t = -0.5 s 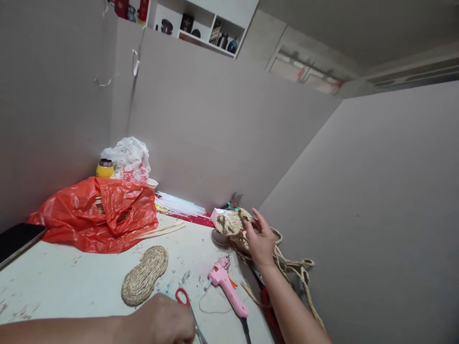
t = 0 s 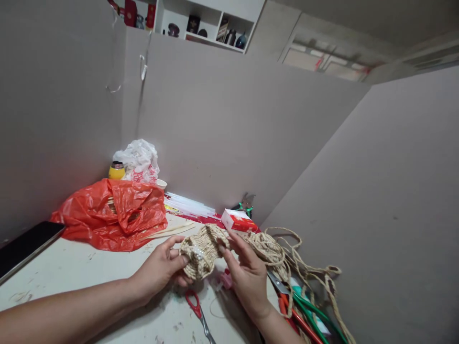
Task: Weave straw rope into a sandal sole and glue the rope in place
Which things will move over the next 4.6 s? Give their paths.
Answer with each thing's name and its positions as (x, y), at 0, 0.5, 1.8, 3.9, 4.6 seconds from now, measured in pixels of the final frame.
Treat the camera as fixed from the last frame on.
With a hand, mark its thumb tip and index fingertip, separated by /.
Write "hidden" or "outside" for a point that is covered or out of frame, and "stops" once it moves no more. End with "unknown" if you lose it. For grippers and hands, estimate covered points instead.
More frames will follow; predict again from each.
small woven sandal with two straps and pearls: (204, 250) (204, 260) (216, 234) (220, 237) (220, 237)
left hand: (195, 255)/(191, 241) (192, 251)/(195, 238) (180, 238)/(176, 230) (183, 276)/(181, 290) unknown
right hand: (224, 248)/(227, 232) (231, 248)/(226, 234) (220, 231)/(220, 229) (254, 297)/(260, 316) (268, 263)/(268, 247)

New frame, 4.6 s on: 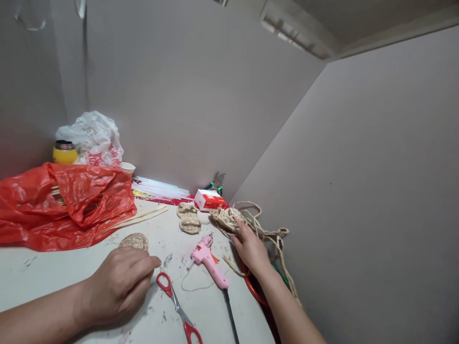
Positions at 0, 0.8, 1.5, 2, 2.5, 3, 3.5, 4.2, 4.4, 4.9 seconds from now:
small woven sandal with pearl strap and heel loop: (227, 221) (180, 252) (169, 269) (167, 263) (164, 266) (168, 272) (186, 249) (212, 222) (217, 220) (218, 221)
right hand: (233, 235)/(233, 221) (209, 264)/(195, 255) (186, 277)/(181, 260) (184, 276)/(177, 264) (180, 289)/(172, 269) (173, 300)/(170, 282) (188, 270)/(185, 258) (216, 235)/(215, 228) (220, 233)/(221, 228) (224, 232)/(229, 223)

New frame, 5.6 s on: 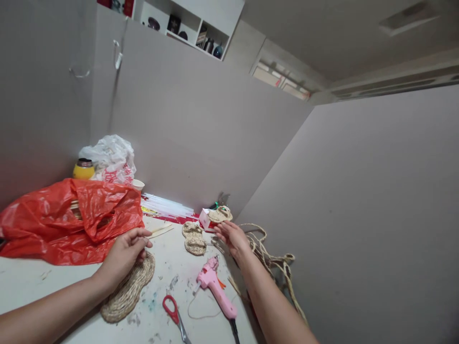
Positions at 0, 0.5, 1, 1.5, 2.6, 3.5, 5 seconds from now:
small woven sandal with two straps and pearls: (194, 238) (194, 239) (208, 226) hidden (211, 227) stops
flat coiled straw sandal sole: (129, 288) (129, 288) (129, 288) (129, 288) (129, 288) (129, 288) (152, 277)
short braided straw rope with knotted end: hidden hidden hidden hidden (280, 260) (185, 285) (194, 273)
left hand: (151, 237)/(150, 234) (149, 233)/(148, 230) (142, 246)/(142, 234) (143, 252)/(137, 250) (157, 247)/(159, 246) (180, 289)/(173, 298) (162, 251)/(159, 241)
right hand: (220, 220)/(220, 218) (201, 238)/(200, 233) (213, 237)/(212, 231) unknown

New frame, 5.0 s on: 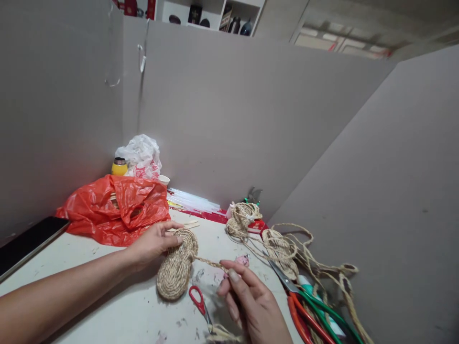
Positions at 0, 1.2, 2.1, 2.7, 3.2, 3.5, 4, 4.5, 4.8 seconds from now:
flat coiled straw sandal sole: (177, 264) (192, 279) (196, 280) (186, 295) (186, 291) (185, 296) (184, 293) (185, 290) (187, 293)
short braided straw rope with knotted end: (219, 267) (227, 274) (227, 279) (230, 291) (213, 305) (211, 305) (201, 318) (192, 326) (194, 326)
left hand: (186, 241)/(184, 232) (196, 276)/(213, 267) (207, 288)/(208, 295) (204, 265)/(202, 276) (201, 256)/(197, 268) (201, 258)/(197, 273) (197, 253)/(196, 263) (196, 252)/(195, 261) (198, 261)/(197, 271)
right hand: (230, 269)/(222, 265) (237, 271)/(228, 266) (234, 278)/(224, 271) (231, 276)/(224, 265) (211, 285)/(193, 297) (209, 284)/(193, 296) (198, 294)/(182, 316) (190, 301)/(178, 328) (192, 297)/(183, 327)

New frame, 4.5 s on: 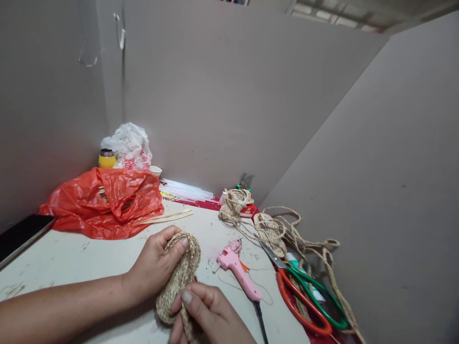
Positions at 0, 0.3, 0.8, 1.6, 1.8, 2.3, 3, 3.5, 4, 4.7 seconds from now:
left hand: (188, 240)/(187, 249) (191, 249)/(190, 258) (191, 252)/(190, 262) (189, 247)/(188, 255) (189, 245)/(187, 251) (192, 260)/(191, 260) (186, 254)/(189, 262) (187, 247)/(189, 254) (188, 245)/(189, 252) (188, 252)/(190, 261)
right hand: (183, 287)/(172, 313) (185, 284)/(178, 311) (183, 280)/(181, 316) (182, 276)/(181, 311) (180, 274)/(182, 308) (181, 275)/(183, 307) (181, 277)/(182, 310) (181, 278)/(178, 304) (183, 277)/(180, 306) (183, 276)/(180, 309)

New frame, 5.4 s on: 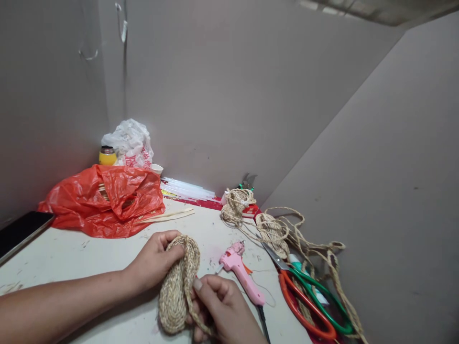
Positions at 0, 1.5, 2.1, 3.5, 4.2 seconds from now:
flat coiled straw sandal sole: (178, 284) (180, 298) (178, 309) (178, 282) (179, 277)
short braided straw rope with knotted end: (191, 304) (215, 280) (218, 284) (199, 284) (192, 305)
left hand: (191, 249)/(189, 255) (198, 285)/(194, 288) (198, 285)/(192, 296) (192, 242)/(186, 257) (188, 239)/(186, 253)
right hand: (192, 276)/(193, 305) (206, 279)/(199, 276) (204, 277)/(198, 272) (197, 277)/(194, 280) (185, 292)/(190, 301)

